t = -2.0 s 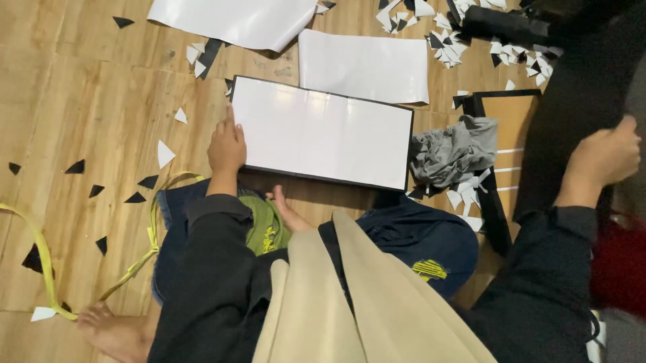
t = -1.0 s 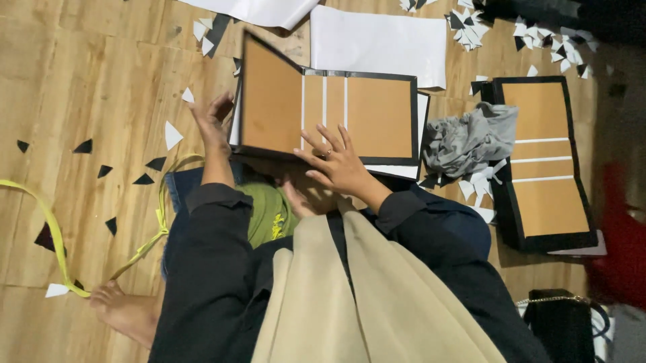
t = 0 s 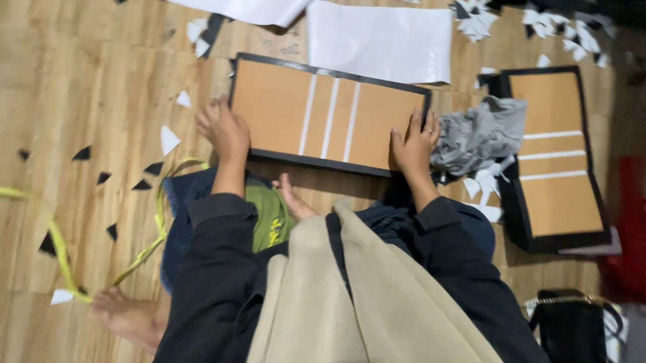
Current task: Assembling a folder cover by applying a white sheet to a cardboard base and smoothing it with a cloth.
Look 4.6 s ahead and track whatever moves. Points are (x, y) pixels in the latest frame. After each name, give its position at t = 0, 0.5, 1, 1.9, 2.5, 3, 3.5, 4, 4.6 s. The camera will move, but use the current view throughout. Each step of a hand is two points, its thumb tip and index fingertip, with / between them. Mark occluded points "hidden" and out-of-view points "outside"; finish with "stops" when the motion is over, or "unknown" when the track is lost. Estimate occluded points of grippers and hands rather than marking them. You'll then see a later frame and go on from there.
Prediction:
black-edged cardboard folder cover: (330, 115) (316, 158) stops
glossy white sheet: (380, 42) (380, 42) (387, 35) (384, 120) (372, 182) (347, 123) (335, 116) (332, 110) (327, 111)
left hand: (236, 117)/(225, 98) (361, 132)/(360, 103) (361, 130)/(363, 103) (340, 121)/(310, 90) (310, 101)/(322, 100) (226, 101)/(225, 85) (229, 92)/(240, 65) (225, 85)/(232, 58) (227, 78)/(234, 56)
right hand: (394, 131)/(417, 108) (441, 100)/(442, 95) (444, 88)/(451, 58) (422, 176)/(411, 167) (512, 296)/(495, 298) (453, 117)/(458, 111) (424, 109)/(424, 107) (422, 106)/(416, 98) (421, 108)/(418, 96)

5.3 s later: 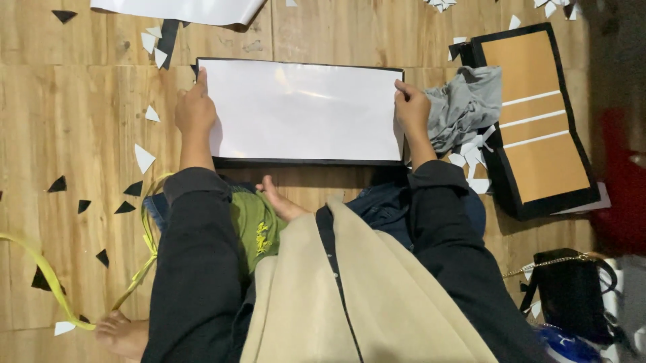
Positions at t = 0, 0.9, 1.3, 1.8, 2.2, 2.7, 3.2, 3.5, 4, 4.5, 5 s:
glossy white sheet: (302, 111) (277, 111) (283, 110) (291, 121) (307, 116) (279, 126) (242, 138) (276, 127) (274, 120) (276, 112) (271, 130)
left hand: (199, 91)/(204, 72) (300, 86)/(293, 60) (226, 70)/(200, 54) (366, 120)/(368, 94) (272, 104)/(256, 76) (281, 104)/(264, 75) (271, 104)/(262, 76) (272, 104)/(262, 76) (272, 104)/(262, 76) (268, 104)/(249, 78) (323, 109)/(305, 80)
right hand: (400, 93)/(397, 82) (398, 96)/(397, 84) (395, 97)/(395, 82) (396, 99)/(405, 82) (399, 98)/(404, 94) (406, 96)/(396, 85) (390, 45)/(408, 2) (405, 97)/(418, 77) (385, 79)/(400, 59) (319, 103)/(321, 77) (370, 100)/(378, 76)

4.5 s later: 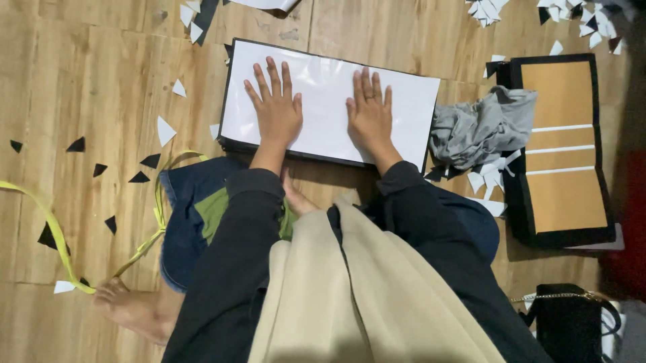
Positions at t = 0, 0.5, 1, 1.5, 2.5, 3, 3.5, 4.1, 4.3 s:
glossy white sheet: (327, 104) (315, 120) (307, 136) (300, 98) stops
grey cloth: (482, 128) (482, 128) (482, 128) (470, 125) (352, 103) (331, 82) (464, 115) (363, 117) (393, 124)
left hand: (298, 93)/(284, 64) (351, 106)/(339, 74) (250, 95)/(237, 70) (242, 94)/(213, 90) (240, 85)/(221, 94) (225, 86)/(227, 95) (222, 86)/(225, 93) (218, 84)/(221, 92) (214, 86)/(220, 97)
right hand: (349, 99)/(356, 73) (401, 104)/(414, 81) (403, 108)/(416, 86) (493, 122)/(501, 108) (286, 122)/(309, 87) (314, 94)/(308, 71) (501, 111)/(503, 105) (300, 137)/(302, 104) (350, 139)/(351, 113)

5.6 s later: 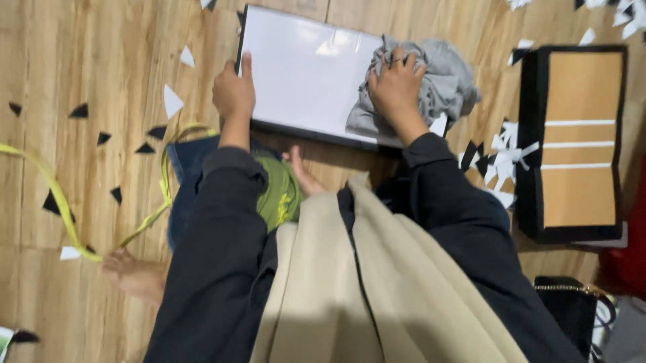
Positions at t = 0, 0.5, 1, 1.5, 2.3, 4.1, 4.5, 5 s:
grey cloth: (416, 87) (392, 123) (393, 85) (386, 133) (379, 109) (437, 85) (353, 92) (366, 83)
left hand: (247, 54)/(236, 64) (242, 52)/(237, 69) (242, 55)/(235, 70) (240, 54)/(236, 72) (240, 55)/(220, 54) (237, 114)/(237, 89) (246, 116)/(253, 92) (237, 89)/(247, 57)
right hand: (372, 72)/(385, 57) (357, 132)/(362, 114) (341, 54)/(355, 31) (331, 135)/(332, 110) (337, 162)/(329, 115) (467, 74)/(484, 35) (303, 114)/(301, 84) (387, 53)/(386, 41)

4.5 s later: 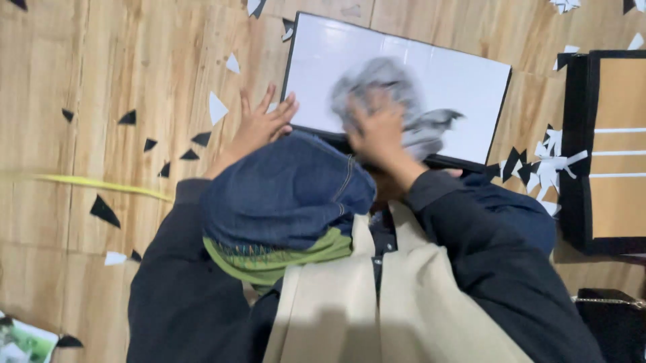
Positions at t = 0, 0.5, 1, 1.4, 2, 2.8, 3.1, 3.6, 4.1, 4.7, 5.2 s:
grey cloth: (389, 106) (399, 96) (357, 137) (342, 84) (337, 46) (478, 95) (393, 130) (503, 70) (531, 69) stops
black-edged cardboard folder cover: (618, 152) (618, 152) (618, 152) (618, 152) (618, 152) (618, 152) (618, 152) (618, 152) (633, 151) (643, 142) outside
left hand: (290, 131)/(298, 108) (287, 106)/(299, 76) (318, 68)/(316, 32) (271, 56)/(285, 57) (298, 55)/(292, 45) (309, 56)/(317, 25) (370, 105)/(386, 76) (364, 104)/(369, 68) (368, 100)/(375, 61) (363, 95)/(369, 57) (360, 94)/(371, 57)
right hand: (348, 129)/(349, 101) (431, 70)/(428, 59) (352, 149)/(342, 140) (321, 80)/(312, 56) outside (469, 91)/(489, 79) (380, 150)/(384, 125) (560, 84)/(609, 70) (572, 184)/(618, 164) (597, 175)/(604, 170) outside

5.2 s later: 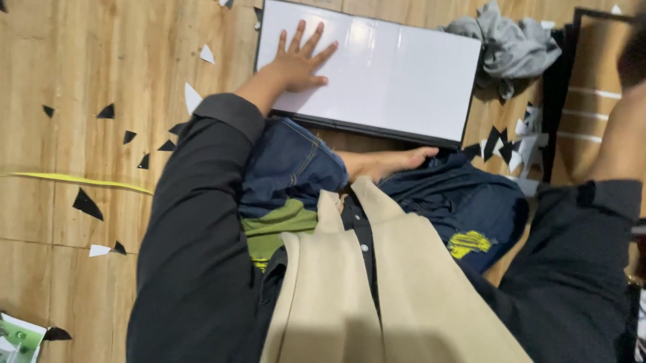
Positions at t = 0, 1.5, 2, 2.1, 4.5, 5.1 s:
black-edged cardboard folder cover: (633, 55) (369, 91) (361, 103) stops
glossy white sheet: outside outside outside outside (383, 66) (348, 74)
left hand: (327, 79)/(336, 42) (305, 76)/(264, 11) stops
right hand: (645, 63)/(630, 53) outside outside outside (526, 54)/(547, 36) (470, 78)/(480, 75)

